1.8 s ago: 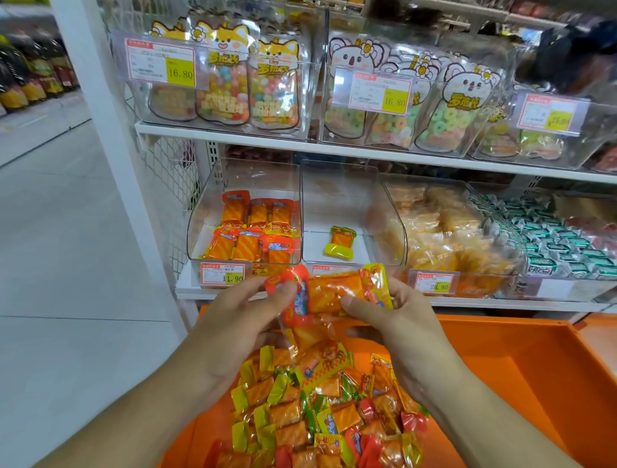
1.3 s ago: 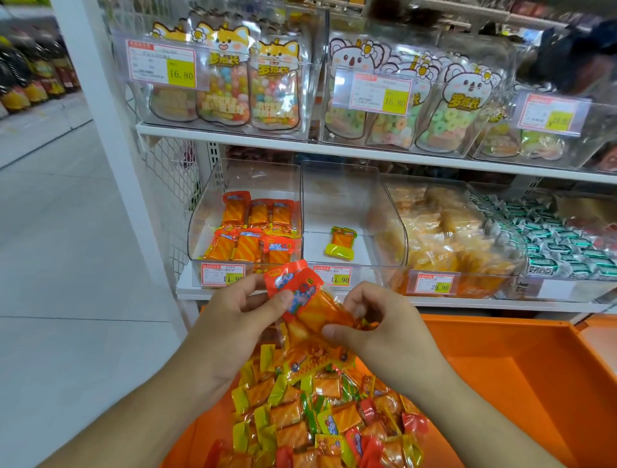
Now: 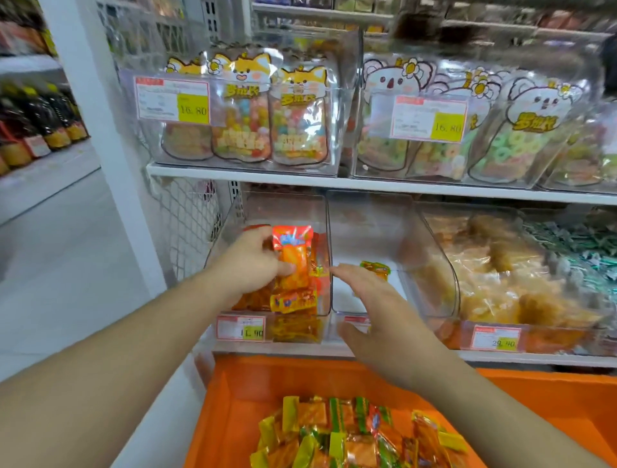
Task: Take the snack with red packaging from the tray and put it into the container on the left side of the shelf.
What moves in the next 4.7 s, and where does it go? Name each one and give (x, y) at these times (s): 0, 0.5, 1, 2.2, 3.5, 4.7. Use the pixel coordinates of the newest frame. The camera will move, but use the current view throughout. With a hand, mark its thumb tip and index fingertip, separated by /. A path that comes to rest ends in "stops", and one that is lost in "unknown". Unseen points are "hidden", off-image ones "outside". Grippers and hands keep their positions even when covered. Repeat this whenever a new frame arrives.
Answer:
red snack packet: (293, 268) (305, 290) (306, 294) stops
left hand: (294, 272)/(289, 249) (307, 298)/(295, 285) (302, 300)/(299, 277) (264, 298)/(274, 271) outside (306, 454)/(317, 437)
right hand: (341, 321)/(329, 263) (339, 322)/(328, 262) (338, 328)/(328, 263) (338, 327)/(330, 259) outside (390, 430)/(387, 421)

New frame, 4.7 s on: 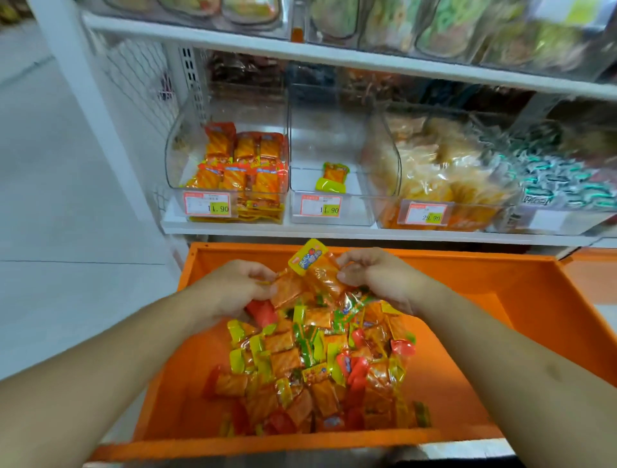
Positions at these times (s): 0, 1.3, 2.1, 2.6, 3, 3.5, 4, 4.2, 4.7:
red snack packet: (284, 291) (298, 274) (273, 257) (277, 227) (281, 192) (270, 228) (283, 206) (292, 243) (281, 229)
red snack packet: hidden (353, 323) (293, 229) (310, 228) (340, 220) (327, 244) (331, 223) (340, 228) (327, 234)
left hand: (267, 294)/(276, 283) (292, 277)/(294, 264) (270, 219)/(294, 235) (292, 234)/(291, 202) (267, 207)/(273, 180) (264, 234)/(293, 214) (268, 208)/(287, 210) (280, 222)/(295, 221) (289, 225)/(288, 207)
right hand: (335, 277)/(334, 272) (361, 296)/(357, 298) (311, 241)/(299, 233) (317, 227)/(343, 216) (345, 211)/(351, 230) (332, 223)/(315, 224) (330, 216)/(337, 225) (344, 217)/(365, 174) (314, 235)/(337, 224)

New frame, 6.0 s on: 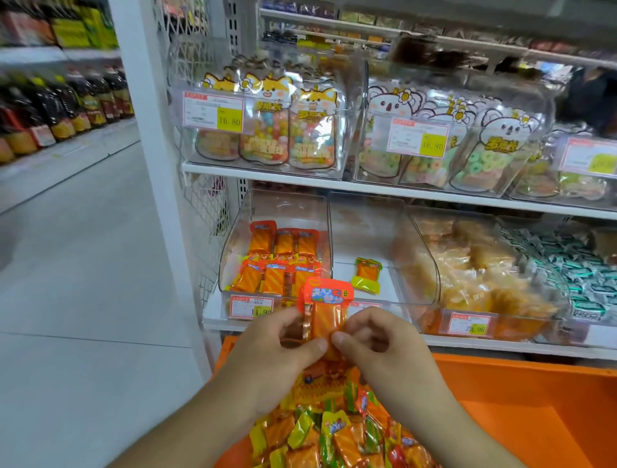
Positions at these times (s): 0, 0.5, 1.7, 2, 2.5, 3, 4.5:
red snack packet: (325, 328) (295, 240) (310, 241) stops
red snack packet: outside outside outside outside outside outside (340, 391)
red snack packet: hidden hidden hidden hidden hidden outside (379, 350)
left hand: (330, 336)/(336, 323) (303, 238)/(292, 233) (305, 259)/(311, 245) (321, 401)/(327, 386) outside outside (316, 367)/(330, 359)
right hand: (335, 335)/(344, 335) (331, 317)/(323, 256) (340, 343)/(331, 287) (361, 417)/(359, 380) outside outside (394, 336)/(390, 333)

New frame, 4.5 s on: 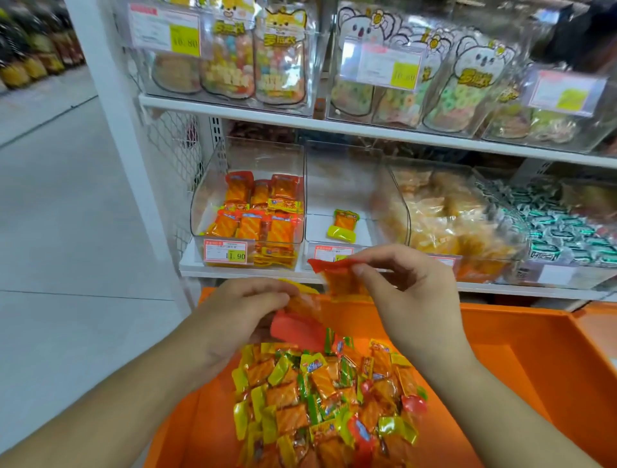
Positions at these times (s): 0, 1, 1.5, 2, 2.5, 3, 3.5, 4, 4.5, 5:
red snack packet: (301, 311) (298, 271) (300, 297) (279, 273) (287, 302) hidden hidden hidden hidden hidden
red snack packet: (342, 280) (325, 289) (321, 291) (340, 285) (314, 296) (305, 308) (295, 298) (256, 213) (235, 183) (234, 181)
left hand: (284, 299)/(298, 292) (302, 291)/(286, 249) (295, 289)/(304, 273) (289, 297)/(284, 271) (312, 320)/(312, 281) (300, 303)/(291, 281) (303, 295)/(297, 270) (223, 205)/(216, 182) (195, 204)/(193, 167) (195, 213)/(192, 173)
right hand: (357, 268)/(353, 263) (331, 290)/(337, 287) (330, 294)/(336, 289) (345, 285)/(345, 270) (314, 302)/(344, 290) (319, 312)/(317, 294) (301, 310)/(305, 307) (252, 218)/(268, 216) (238, 180)/(242, 184) (242, 180)/(244, 186)

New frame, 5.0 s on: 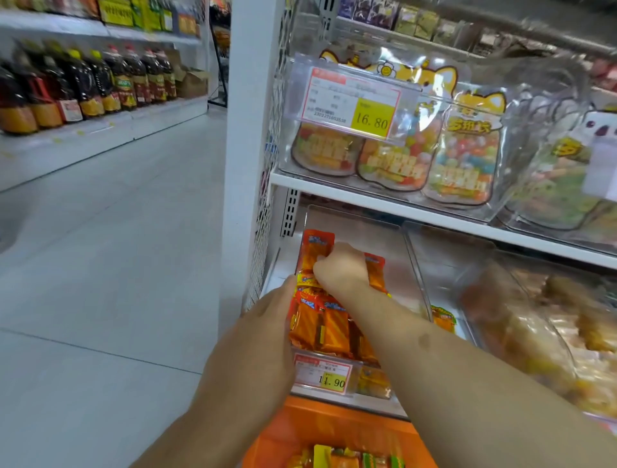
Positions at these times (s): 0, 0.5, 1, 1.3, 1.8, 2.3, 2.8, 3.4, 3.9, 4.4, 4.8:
left hand: (291, 317)/(296, 264) (305, 309)/(296, 254) (307, 321)/(296, 270) (381, 416)/(389, 363) outside outside outside outside outside outside/(423, 437) outside/(423, 448)
right hand: (324, 258)/(326, 265) (322, 255)/(328, 260) (342, 269)/(345, 250) (444, 416)/(445, 410) outside outside outside outside outside outside outside

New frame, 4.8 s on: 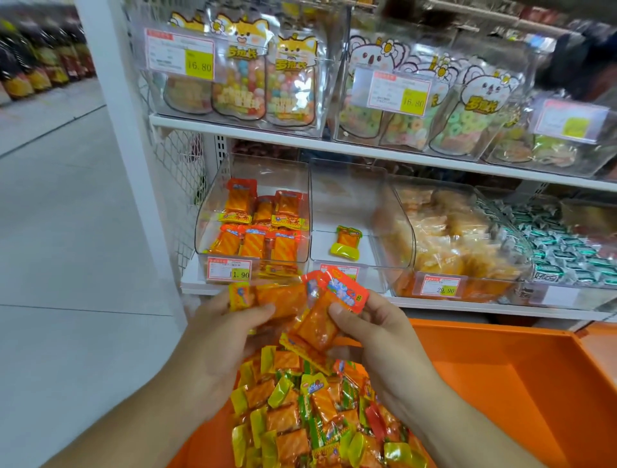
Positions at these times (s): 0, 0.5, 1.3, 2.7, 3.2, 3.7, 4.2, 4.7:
red snack packet: (280, 298) (300, 323) hidden hidden hidden hidden hidden hidden
red snack packet: (322, 321) (318, 321) (308, 310) (265, 202) (266, 202) (268, 201) stops
left hand: (274, 307)/(275, 285) (299, 304)/(308, 307) (302, 318)/(293, 297) (259, 195)/(249, 192) (259, 198)/(260, 188) (258, 210)/(267, 193) (265, 209)/(266, 185) (275, 215)/(270, 185)
right hand: (332, 309)/(329, 294) (324, 308)/(328, 309) (305, 302)/(319, 286) (307, 283)/(310, 232) (308, 283)/(309, 234) (318, 283)/(307, 237) (315, 285)/(304, 241) (319, 282)/(305, 240)

